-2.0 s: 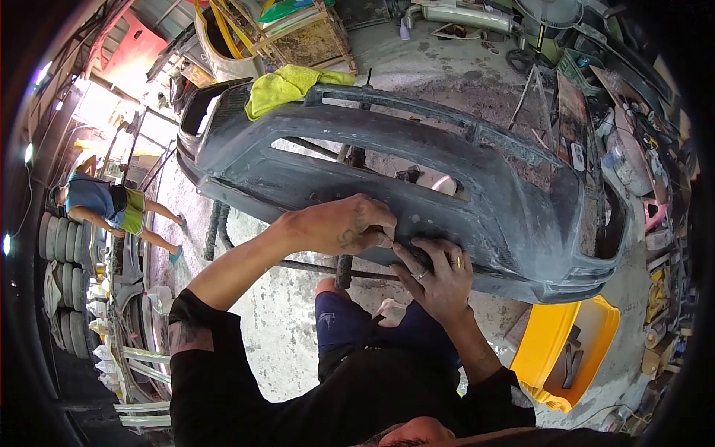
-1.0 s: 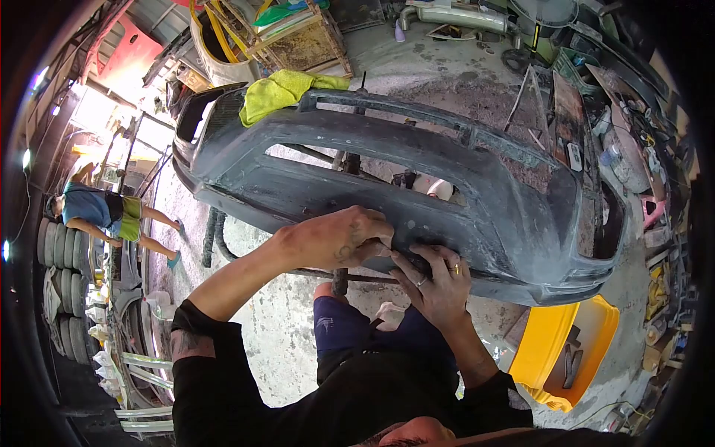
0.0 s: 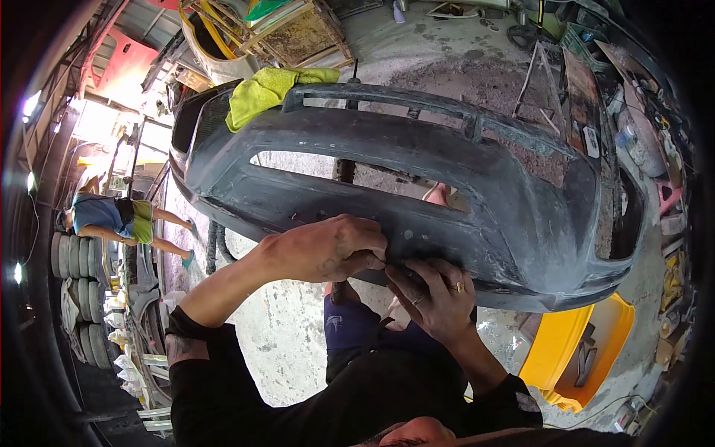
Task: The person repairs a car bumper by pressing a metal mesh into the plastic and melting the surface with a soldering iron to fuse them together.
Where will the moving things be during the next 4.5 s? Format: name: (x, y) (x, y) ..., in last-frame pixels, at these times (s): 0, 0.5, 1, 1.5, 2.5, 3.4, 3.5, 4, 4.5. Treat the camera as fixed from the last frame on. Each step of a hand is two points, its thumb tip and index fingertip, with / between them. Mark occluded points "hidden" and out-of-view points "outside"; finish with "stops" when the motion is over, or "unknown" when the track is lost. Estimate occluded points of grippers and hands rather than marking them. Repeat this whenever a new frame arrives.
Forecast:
thin metal hand tool: (378, 260) (377, 263) (378, 263) (381, 261) (386, 265) (389, 264) (386, 261) (326, 333) (317, 336)
left hand: (372, 268)/(382, 260) (372, 269)/(383, 262) (377, 269)/(386, 261) (377, 270)/(384, 261) (386, 274)/(390, 266) (389, 271)/(388, 264) (386, 272)/(384, 266) (336, 341)/(339, 334) (333, 338)/(336, 331)
right hand: (397, 293)/(390, 267) (397, 287)/(396, 269) (398, 290)/(411, 280) (399, 289)/(405, 272) (402, 286)/(408, 274) (402, 289)/(402, 269) (402, 290)/(402, 272) (380, 340)/(388, 334) outside

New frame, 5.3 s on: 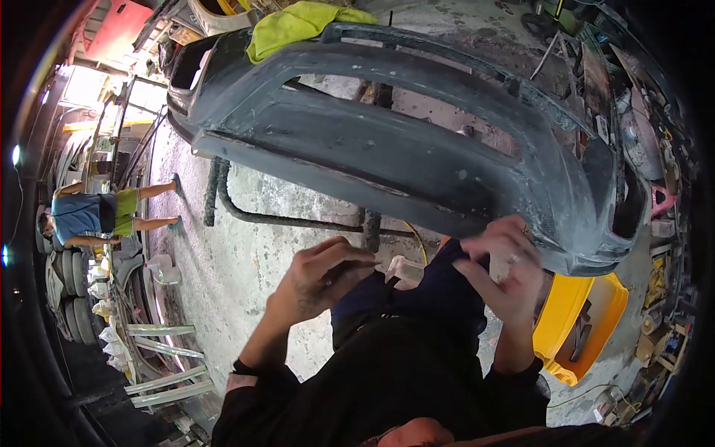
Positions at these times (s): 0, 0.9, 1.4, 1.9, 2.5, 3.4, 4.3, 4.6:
thin metal hand tool: (349, 265) (400, 212) (389, 224) (385, 220) (390, 225) (392, 218) (391, 207) (395, 208)
left hand: (364, 270)/(369, 258) (434, 221)/(432, 208) (428, 232)/(429, 213) (424, 217)/(420, 205) (425, 230)/(429, 209) (433, 218)/(421, 211) (425, 219)/(429, 202) (430, 215)/(433, 202)
right hand: (457, 280)/(469, 259) (446, 230)/(454, 200) (446, 231)/(442, 199) (447, 228)/(450, 191) (445, 233)/(444, 199) (447, 229)/(452, 194) stops

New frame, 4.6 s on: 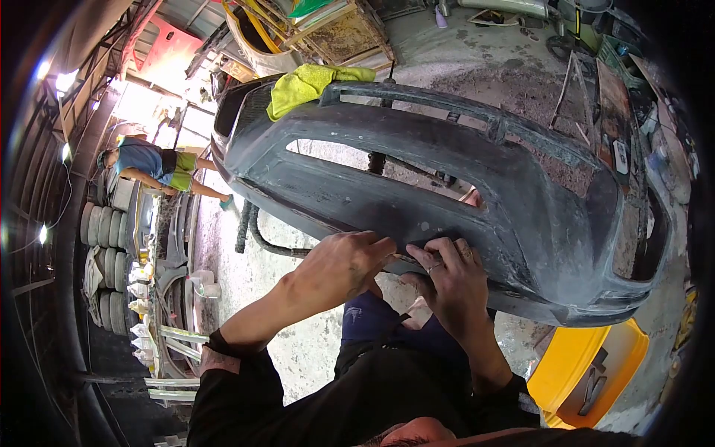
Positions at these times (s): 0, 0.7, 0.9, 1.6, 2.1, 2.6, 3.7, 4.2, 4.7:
thin metal hand tool: (353, 255) (352, 247) (337, 230) (341, 257) (341, 258) (326, 268) (285, 284) (333, 224) (331, 221)
left hand: (386, 263)/(389, 251) (383, 266)/(394, 251) (373, 246)/(380, 232) (356, 263)/(362, 255) (353, 274)/(352, 259) (340, 272)/(342, 265) (281, 291)/(282, 281) (335, 233)/(345, 222) (335, 235)/(349, 225)
right hand: (405, 279)/(410, 246) (406, 280)/(409, 250) (407, 280)/(408, 246) (413, 340)/(453, 332) (412, 341)/(446, 334) (410, 326)/(438, 326) (378, 268)/(384, 259) (373, 263)/(376, 232) (369, 265)/(366, 231)

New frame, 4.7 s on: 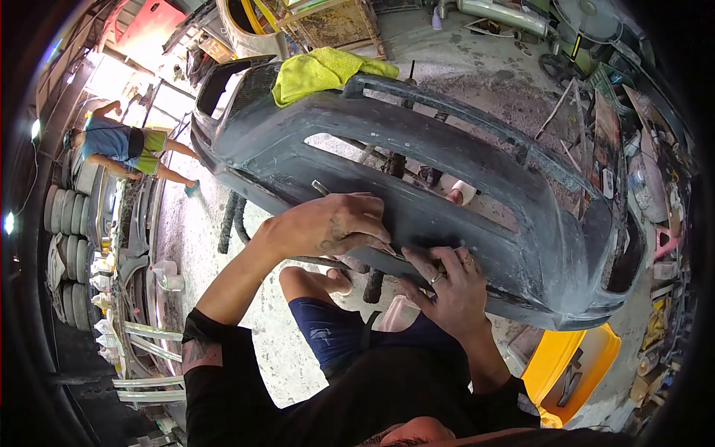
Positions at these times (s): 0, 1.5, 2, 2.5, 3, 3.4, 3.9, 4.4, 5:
thin metal hand tool: (369, 235) (372, 238) (370, 237) (376, 247) (368, 253) (366, 253) (374, 239) (376, 240) (372, 246)
left hand: (373, 250)/(389, 240) (380, 251)/(381, 248) (379, 247)/(382, 238) (378, 259)/(381, 245) (375, 270)/(379, 252) (373, 269)/(379, 252) (385, 253)/(387, 241) (391, 253)/(389, 246) (384, 258)/(386, 249)
right hand: (403, 282)/(406, 247) (403, 281)/(395, 254) (405, 273)/(423, 232) (408, 274)/(416, 239) (408, 275)/(400, 251) (408, 276)/(401, 249) (405, 278)/(412, 248) (405, 280)/(403, 257) (406, 276)/(406, 255)

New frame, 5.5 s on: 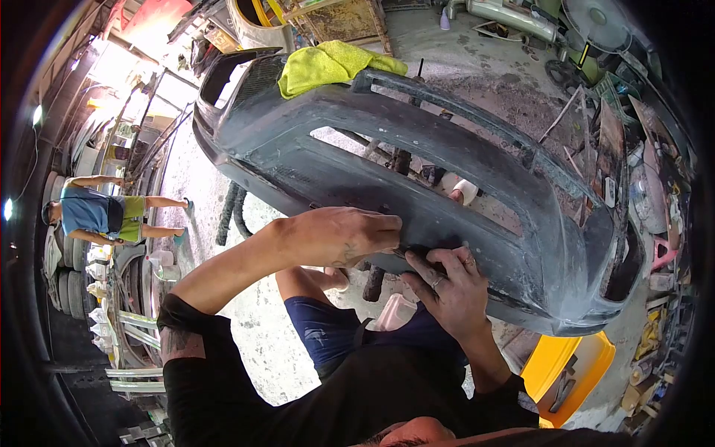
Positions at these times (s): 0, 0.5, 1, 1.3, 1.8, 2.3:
thin metal hand tool: (378, 246) (381, 241) (384, 246) (383, 242) stops
left hand: (362, 266)/(392, 244) (390, 253)/(395, 245) (390, 246)/(399, 242) (387, 253)/(392, 244) (393, 251)/(394, 241) (393, 258)/(393, 247)
right hand: (405, 280)/(407, 256) (405, 280)/(413, 253) (410, 276)/(419, 249) (410, 275)/(420, 249) (409, 277)/(410, 255) (407, 278)/(409, 256)

